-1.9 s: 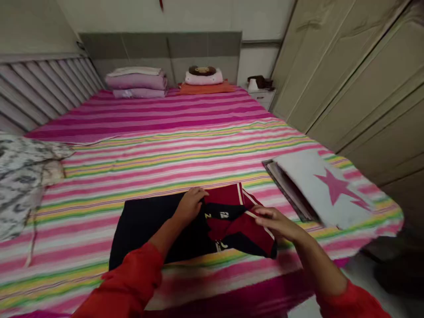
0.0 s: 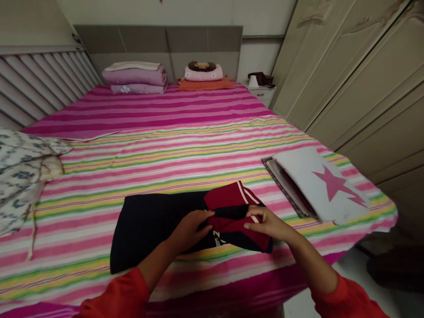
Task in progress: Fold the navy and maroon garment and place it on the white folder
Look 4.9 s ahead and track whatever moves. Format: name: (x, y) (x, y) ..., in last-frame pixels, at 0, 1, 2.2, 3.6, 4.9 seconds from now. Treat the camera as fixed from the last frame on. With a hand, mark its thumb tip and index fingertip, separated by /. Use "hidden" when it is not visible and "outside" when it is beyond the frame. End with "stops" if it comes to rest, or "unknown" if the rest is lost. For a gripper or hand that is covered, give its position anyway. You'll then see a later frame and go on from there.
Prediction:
left hand: (212, 230)/(216, 213) (209, 192)/(211, 186) (137, 195)/(131, 200) (188, 203)/(188, 191) (129, 230)/(127, 218)
right hand: (244, 224)/(246, 223) (241, 179)/(243, 179) (230, 195)/(228, 186) (219, 195)/(218, 186) (224, 215)/(222, 203)

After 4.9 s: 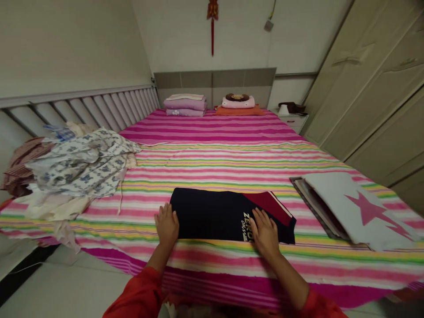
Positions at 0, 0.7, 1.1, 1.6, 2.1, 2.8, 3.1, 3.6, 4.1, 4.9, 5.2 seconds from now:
left hand: (175, 211)/(173, 204) (204, 195)/(205, 187) (199, 196)/(196, 189) (174, 211)/(173, 202) (221, 236)/(227, 222) (179, 228)/(191, 215) (162, 229)/(172, 215) (203, 208)/(206, 200) (218, 199)/(218, 190) (185, 200)/(181, 192) (243, 206)/(242, 196)
right hand: (251, 218)/(250, 209) (253, 207)/(254, 200) (253, 207)/(254, 200) (254, 206)/(254, 199) (227, 239)/(221, 219) (258, 233)/(245, 215) (284, 237)/(270, 217) (249, 208)/(248, 196) (247, 201)/(246, 193) (278, 214)/(281, 211) (274, 213)/(277, 215)

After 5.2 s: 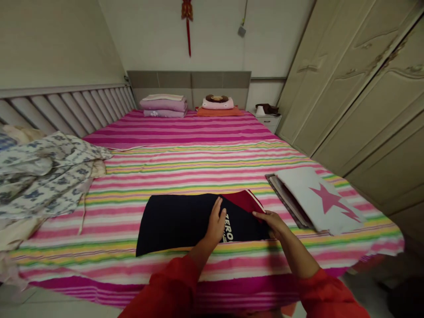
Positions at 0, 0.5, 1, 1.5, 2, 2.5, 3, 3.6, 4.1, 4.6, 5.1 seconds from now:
navy and maroon garment: (204, 220) (201, 219) (185, 220) (181, 221) (181, 217) (181, 217) (183, 221) (182, 220) (173, 222) (167, 221) (169, 221)
left hand: (223, 208)/(221, 198) (216, 197)/(218, 194) (194, 193)/(207, 200) (199, 204)/(196, 201) (227, 207)/(229, 204) (224, 196)/(223, 193) (212, 212)/(209, 202) (214, 202)/(212, 193) (200, 208)/(200, 203) (170, 209)/(171, 209) (157, 212)/(152, 208)
right hand: (251, 212)/(254, 213) (244, 208)/(244, 199) (199, 229)/(203, 204) (209, 223)/(208, 208) (208, 232)/(207, 216) (207, 251)/(204, 232) (225, 217)/(225, 212) (220, 216)/(222, 217) (201, 221)/(205, 202) (184, 237)/(185, 218) (177, 256)/(172, 233)

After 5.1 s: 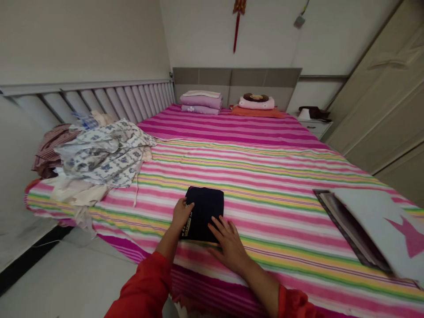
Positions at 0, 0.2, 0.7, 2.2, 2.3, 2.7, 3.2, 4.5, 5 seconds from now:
navy and maroon garment: (203, 213) (204, 212) (204, 212) (204, 212) (204, 212) (204, 212) (198, 212) (377, 205) (379, 217)
left hand: (194, 202)/(189, 197) (209, 207)/(212, 198) (222, 203)/(227, 196) (201, 199)/(205, 192) (200, 199)/(204, 192) (190, 210)/(187, 198) (186, 215)/(178, 208) (228, 252)/(227, 245) (227, 252)/(225, 245)
right hand: (211, 249)/(207, 226) (209, 250)/(205, 227) (209, 251)/(204, 228) (204, 235)/(200, 219) (203, 242)/(199, 224) (208, 258)/(203, 242) (206, 216)/(209, 214) (402, 209)/(391, 195) (414, 221)/(398, 206)

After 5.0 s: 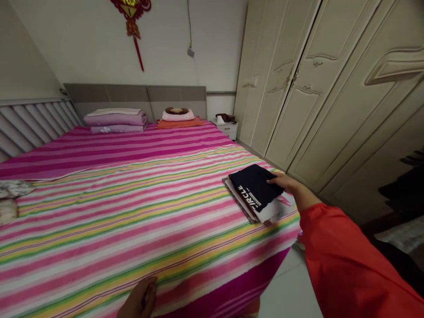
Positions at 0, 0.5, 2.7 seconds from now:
left hand: (154, 288)/(154, 280) (155, 289)/(155, 282) outside/(163, 297)
right hand: (267, 181)/(261, 175) (245, 181)/(246, 174) (252, 189)/(249, 192)

